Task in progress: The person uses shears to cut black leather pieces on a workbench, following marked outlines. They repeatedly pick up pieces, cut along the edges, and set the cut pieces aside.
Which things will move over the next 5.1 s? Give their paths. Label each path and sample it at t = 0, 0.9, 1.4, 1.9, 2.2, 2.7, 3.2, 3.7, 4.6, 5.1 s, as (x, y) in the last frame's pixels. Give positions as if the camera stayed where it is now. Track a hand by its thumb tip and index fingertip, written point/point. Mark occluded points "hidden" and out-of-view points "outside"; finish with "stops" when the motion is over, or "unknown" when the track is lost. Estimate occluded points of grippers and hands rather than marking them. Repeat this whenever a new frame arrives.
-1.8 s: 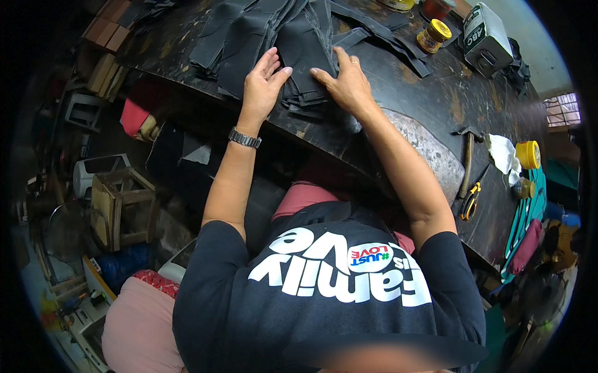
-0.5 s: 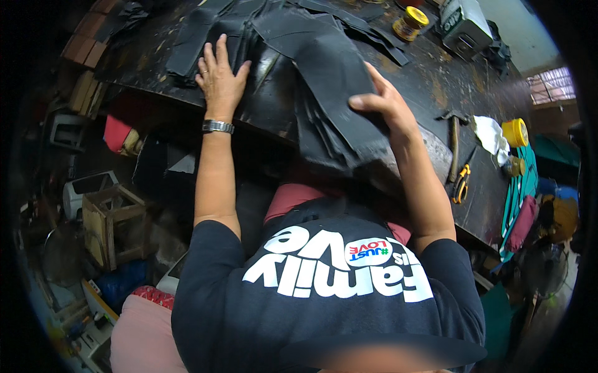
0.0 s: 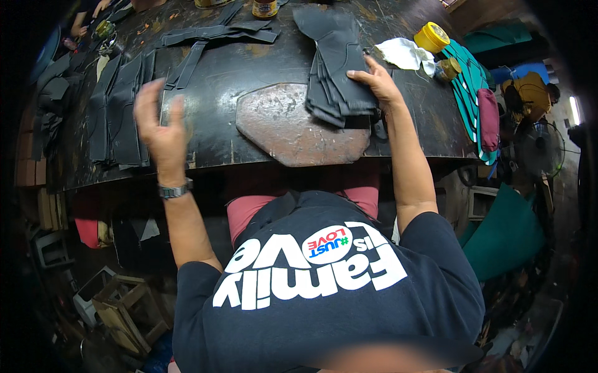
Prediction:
stack of black leather pieces: (336, 63) (351, 85) stops
stitched black leather piece: hidden hidden (327, 53) (303, 78) (310, 98) (316, 109) (314, 109) (314, 111) (312, 112) (320, 118)
yellow and black shears: (390, 98) (390, 98) (389, 102) (395, 108) (394, 113) (384, 149) (378, 181) (370, 183) stops
left hand: (184, 99)/(165, 84) (318, 75)/(299, 54) (329, 75)/(310, 56) (301, 91)/(304, 84) (319, 124)/(320, 111) (337, 143)/(336, 126) (330, 141)/(332, 126) (333, 141)/(332, 125) (333, 144)/(332, 129) (339, 155)/(339, 137)
right hand: (349, 72)/(359, 52) (372, 101)/(378, 96) (388, 123)/(398, 122) (392, 128)/(405, 124) (396, 133)/(398, 131) (388, 170)/(376, 168) (376, 206)/(377, 196) (367, 212)/(369, 196) (360, 210)/(374, 203) (357, 206)/(369, 199)

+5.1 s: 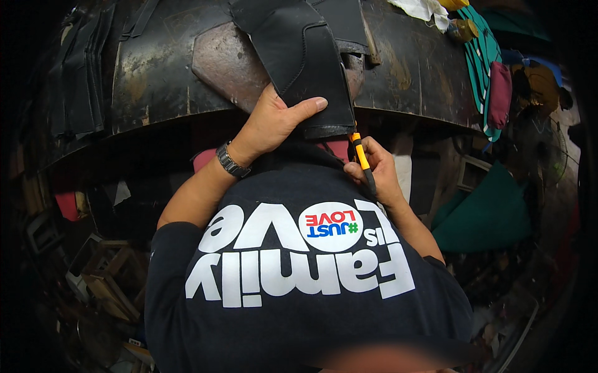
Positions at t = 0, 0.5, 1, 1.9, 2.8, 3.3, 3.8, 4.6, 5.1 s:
stitched black leather piece: (299, 56) (293, 59) (294, 61) (287, 61) (303, 69) stops
yellow and black shears: (356, 138) (355, 139) (357, 136) (351, 130) (352, 124) (352, 129) (352, 132) (353, 125) (355, 128)
left hand: (321, 104)/(323, 81) (306, 81)/(304, 62) (311, 96)/(310, 78) (290, 64)/(289, 45) (314, 103)/(313, 83) (318, 102)/(315, 84) (309, 88)/(310, 71) (312, 93)/(311, 69) (315, 93)/(314, 74)
right hand: (341, 167)/(356, 159) (340, 167)/(356, 159) (342, 167)/(352, 156) (343, 166)/(351, 156) (341, 156)/(342, 143) (341, 160)/(344, 149) (341, 164)/(349, 155) (341, 156)/(342, 141) (347, 158)/(345, 141)

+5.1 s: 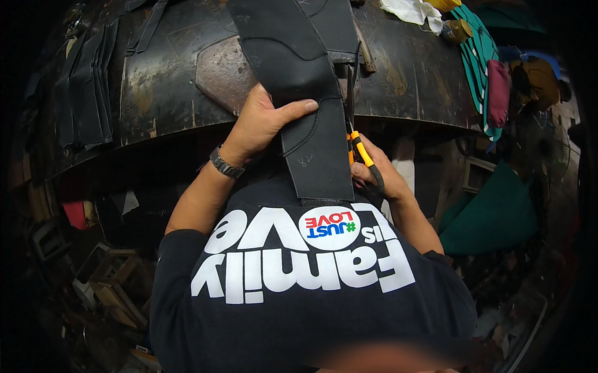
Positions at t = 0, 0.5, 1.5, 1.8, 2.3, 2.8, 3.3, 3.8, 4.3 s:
yellow and black shears: (353, 135) (353, 140) (354, 135) (353, 138) (353, 138) (352, 128) (351, 133) (350, 122) (351, 122)
left hand: (312, 104)/(311, 85) (312, 101)/(310, 83) (316, 105)/(315, 87) (316, 107)/(315, 88) (313, 98)/(315, 83) (312, 86)/(315, 71) (312, 90)/(312, 74) (315, 92)/(317, 78) (312, 83)/(319, 73)
right hand: (346, 165)/(344, 149) (346, 173)/(344, 158) (343, 167)/(345, 155) (344, 168)/(343, 153) (340, 170)/(348, 159) (341, 158)/(343, 148) (338, 162)/(349, 157) (338, 151)/(345, 144) (340, 151)/(347, 147)

